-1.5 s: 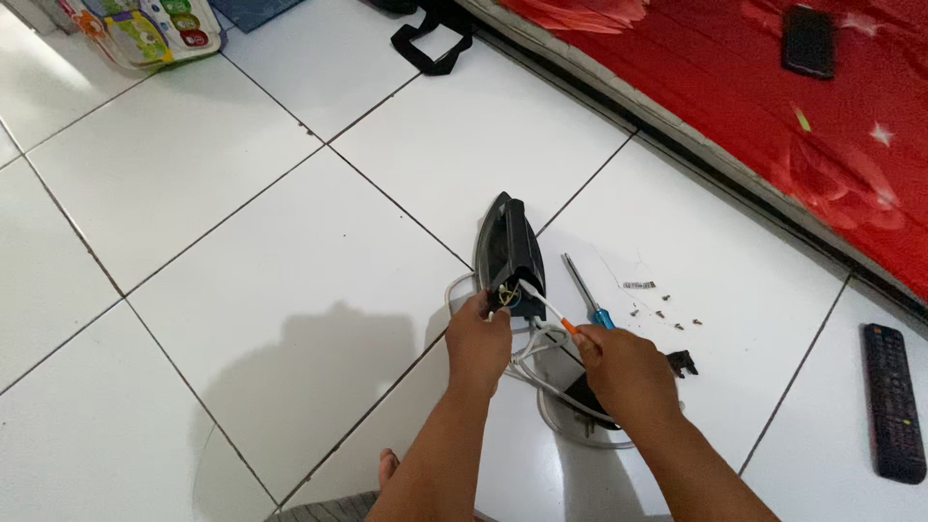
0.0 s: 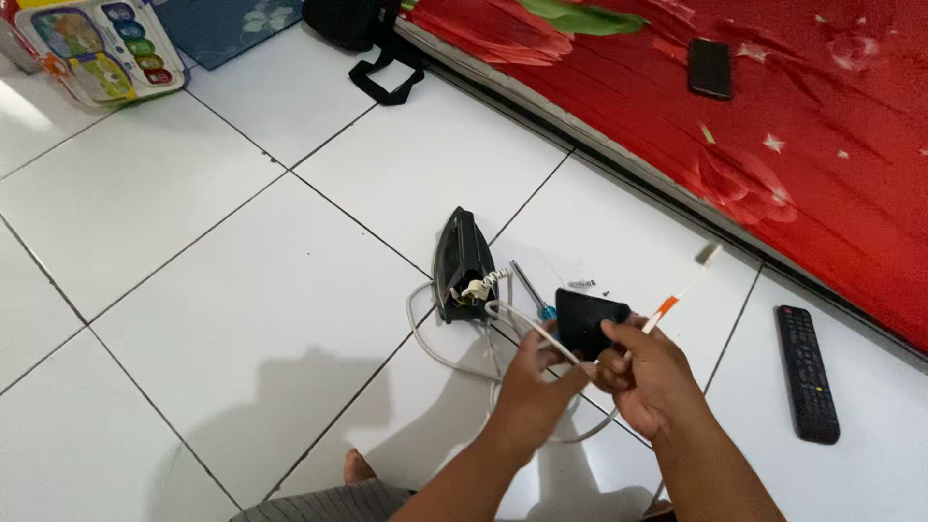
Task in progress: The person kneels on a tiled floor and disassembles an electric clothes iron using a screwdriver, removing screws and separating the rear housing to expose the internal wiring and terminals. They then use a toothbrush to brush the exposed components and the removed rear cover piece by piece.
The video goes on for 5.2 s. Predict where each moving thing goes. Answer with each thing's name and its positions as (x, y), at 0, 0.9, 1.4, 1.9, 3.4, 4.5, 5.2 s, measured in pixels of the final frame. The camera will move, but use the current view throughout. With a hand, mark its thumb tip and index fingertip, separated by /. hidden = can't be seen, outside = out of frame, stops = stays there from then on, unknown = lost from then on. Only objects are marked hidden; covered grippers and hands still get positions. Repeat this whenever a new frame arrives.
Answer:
white and orange toothbrush: (660, 313) (684, 314) (670, 295) (643, 299) (668, 277) (703, 294) (710, 293)
black plastic rear cover of the iron: (589, 320) (563, 262) (569, 261) (574, 270) (598, 290) (571, 280) (562, 293)
white power cord with plug: (539, 331) (528, 292) (529, 291) (529, 287) (541, 296) (524, 294) (514, 299)
left hand: (590, 364)/(567, 330) (559, 318)/(555, 289) (561, 318)/(553, 291) (558, 321)/(558, 290) (571, 338)/(573, 298) (546, 324)/(536, 279) (527, 335)/(534, 283)
right hand: (610, 324)/(629, 329) (708, 311)/(702, 323) (688, 302)/(701, 293) (660, 316)/(683, 291) (675, 284)/(689, 274) (711, 298)/(717, 284) (709, 301)/(724, 291)

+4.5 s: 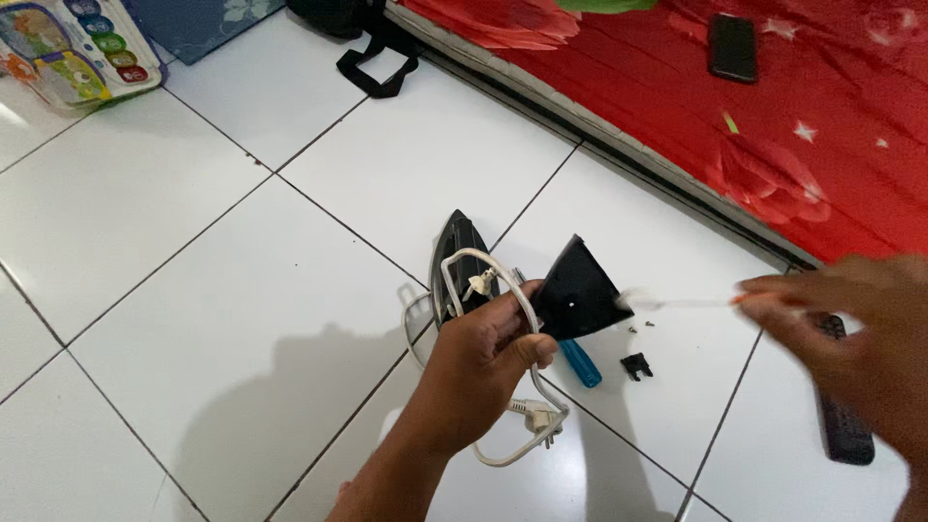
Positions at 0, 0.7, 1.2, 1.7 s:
white and orange toothbrush: (725, 302) (731, 298) (627, 308) (709, 263)
black plastic rear cover of the iron: (580, 294) (571, 309) (575, 302) (588, 317)
left hand: (552, 340)/(541, 287) (532, 353)/(539, 292) (540, 342)/(530, 297) (537, 346)/(536, 307)
right hand: (735, 306)/(740, 290) (732, 308)/(746, 295) (651, 332)/(690, 320) (688, 285)/(701, 312)

